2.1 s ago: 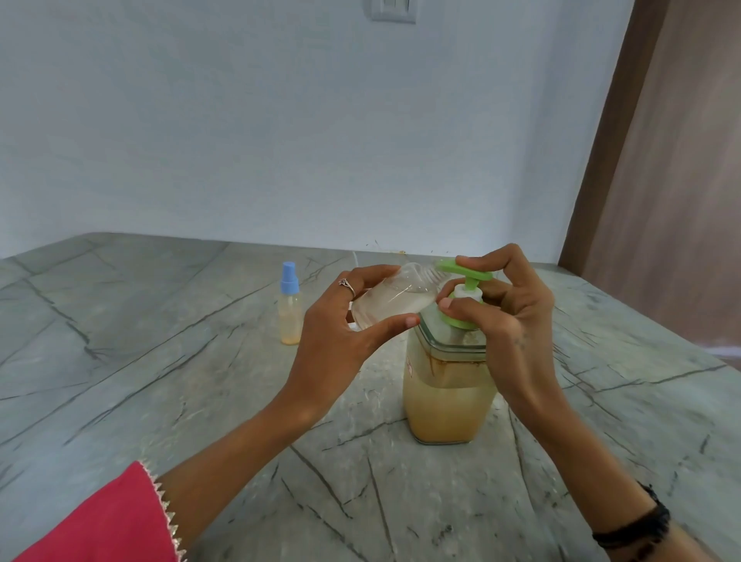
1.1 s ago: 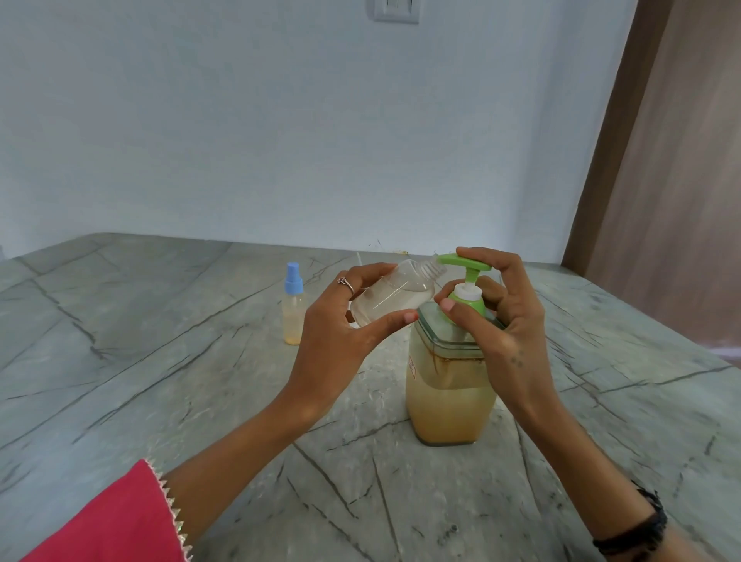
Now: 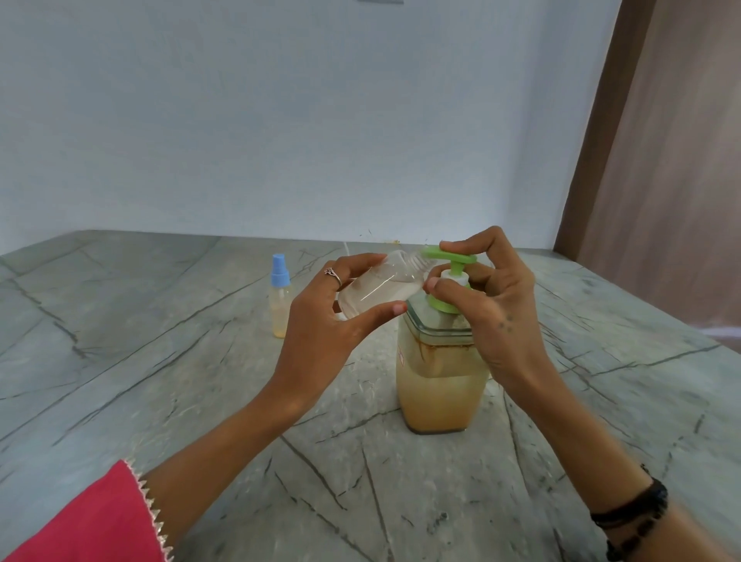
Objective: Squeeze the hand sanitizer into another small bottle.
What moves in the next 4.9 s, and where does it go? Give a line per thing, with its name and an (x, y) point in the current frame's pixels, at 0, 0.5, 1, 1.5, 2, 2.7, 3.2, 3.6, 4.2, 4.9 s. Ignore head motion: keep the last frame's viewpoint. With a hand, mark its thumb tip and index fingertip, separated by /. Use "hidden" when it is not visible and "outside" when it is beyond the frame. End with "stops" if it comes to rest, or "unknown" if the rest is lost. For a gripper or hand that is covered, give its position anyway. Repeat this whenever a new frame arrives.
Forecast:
right hand: (423, 275)/(444, 255) (425, 278)/(446, 244) (431, 276)/(445, 255) (428, 278)/(442, 243) (433, 277)/(446, 259) (432, 275)/(445, 245) (432, 278)/(442, 245) (460, 234)/(433, 245) (429, 235)/(420, 266) (432, 237)/(415, 271)

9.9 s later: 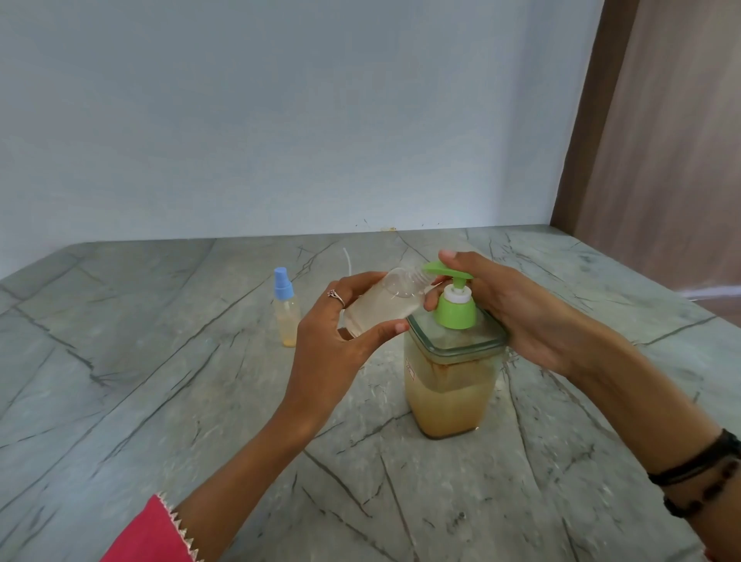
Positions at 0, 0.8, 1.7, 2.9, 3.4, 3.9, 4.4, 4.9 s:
right hand: (438, 257)/(423, 296) (469, 246)/(450, 263) (426, 300)/(446, 261) (429, 294)/(453, 284) (429, 294)/(447, 269) (430, 292)/(443, 259) (420, 285)/(450, 277) (428, 287)/(439, 255)

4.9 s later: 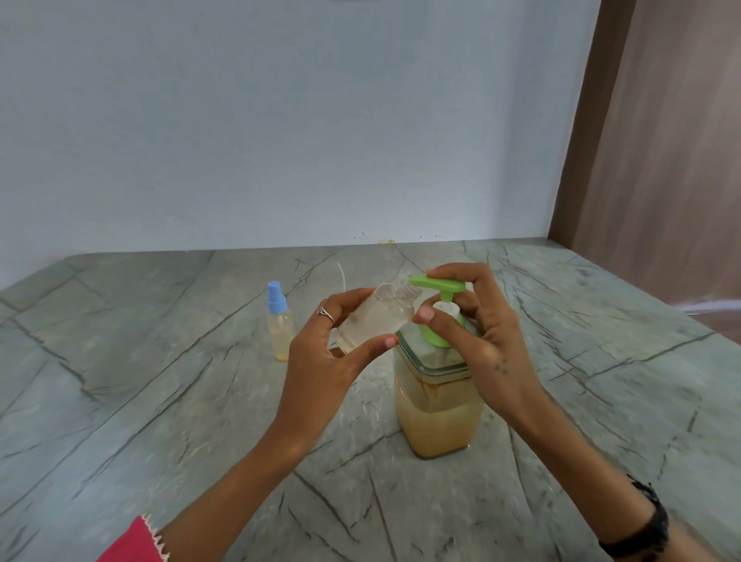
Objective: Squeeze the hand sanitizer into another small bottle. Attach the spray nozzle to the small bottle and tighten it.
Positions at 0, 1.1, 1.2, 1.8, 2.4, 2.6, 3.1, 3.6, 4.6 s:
small clear plastic bottle: (375, 316) (367, 334) (373, 339) (362, 345) (344, 355) (337, 351) stops
sanitizer dispenser with green pump: (439, 382) (436, 370) (438, 359) (444, 332) stops
white spray nozzle with tube: hidden (338, 311) (338, 311) (338, 311) (338, 311) (338, 311) (337, 315) (342, 299) (316, 306)
left hand: (398, 338)/(376, 291) (390, 346)/(368, 315) (393, 350)/(369, 321) (375, 351)/(354, 325) (361, 351)/(337, 341) (354, 349)/(328, 337) stops
right hand: (417, 306)/(427, 274) (419, 293)/(431, 270) (425, 288)/(436, 265) (436, 262)/(445, 245) (358, 303)/(344, 275) (368, 318)/(368, 289) (341, 324)/(351, 306) (349, 295)/(352, 269) (330, 306)/(337, 270)

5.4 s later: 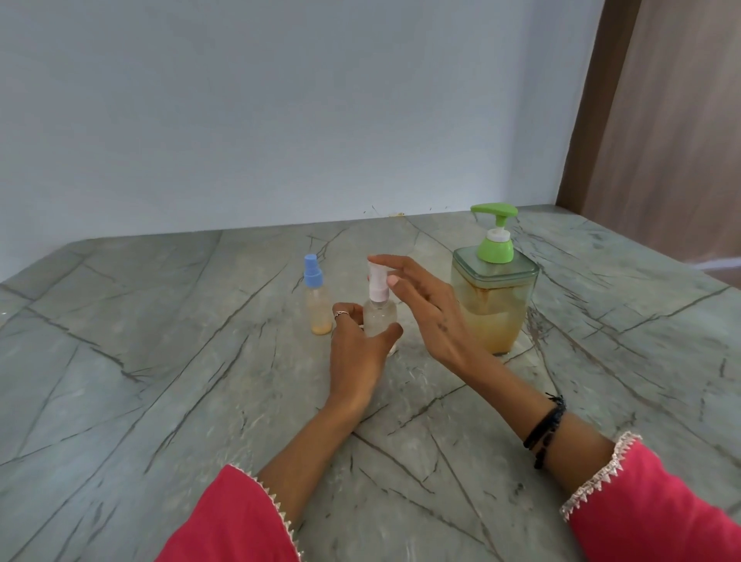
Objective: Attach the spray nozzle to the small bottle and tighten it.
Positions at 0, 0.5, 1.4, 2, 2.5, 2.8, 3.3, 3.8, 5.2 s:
small clear plastic bottle: (381, 321) (381, 320) (381, 323) (381, 322) (382, 322) (384, 323) (386, 322) (384, 320) (371, 292)
white spray nozzle with tube: (379, 283) (380, 281) (382, 281) (382, 280) (383, 281) (385, 279) (385, 279) (382, 279) (369, 255)
left hand: (399, 318)/(369, 305) (400, 317)/(369, 304) (400, 315)/(370, 315) (400, 316)/(373, 313) (400, 314)/(372, 314) (403, 315)/(374, 313) (402, 316)/(374, 316) (402, 312)/(376, 303) (391, 311)/(387, 297)
right hand: (391, 275)/(370, 257) (377, 279)/(392, 254) (362, 302)/(394, 265) (372, 301)/(394, 260) (374, 303)/(390, 260) (370, 297)/(400, 264) (380, 292)/(399, 269) (378, 317)/(382, 279) (388, 299)/(380, 297)

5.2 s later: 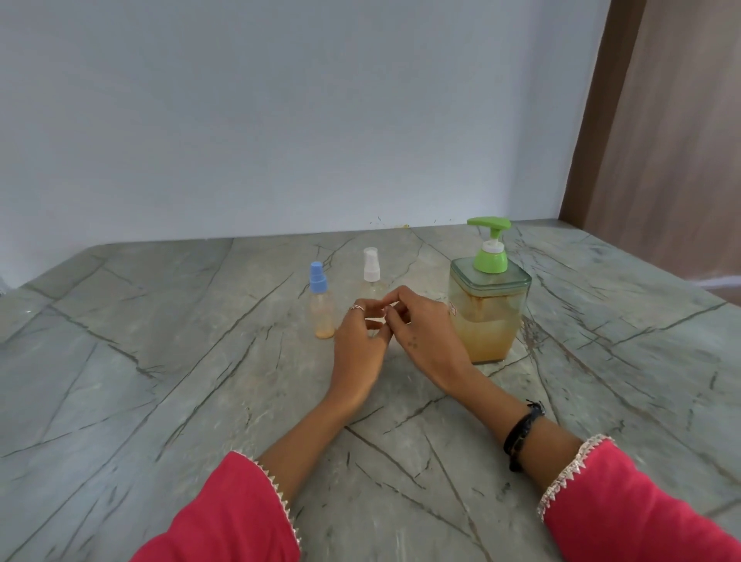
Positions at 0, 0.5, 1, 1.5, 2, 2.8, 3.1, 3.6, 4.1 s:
sanitizer dispenser with green pump: (487, 301) (487, 301) (488, 297) (476, 279) (471, 278) stops
left hand: (391, 317)/(388, 303) (453, 310)/(442, 280) (496, 294)/(455, 246) (481, 280)/(444, 239) (476, 281)/(444, 242) (474, 280)/(443, 239) stops
right hand: (389, 306)/(381, 304) (484, 290)/(502, 267) (478, 282)/(502, 248) (471, 254)/(483, 238) (451, 231)/(470, 224) (462, 209)/(469, 205) (470, 212)/(461, 203) (466, 216)/(466, 200) (465, 252)/(481, 209)

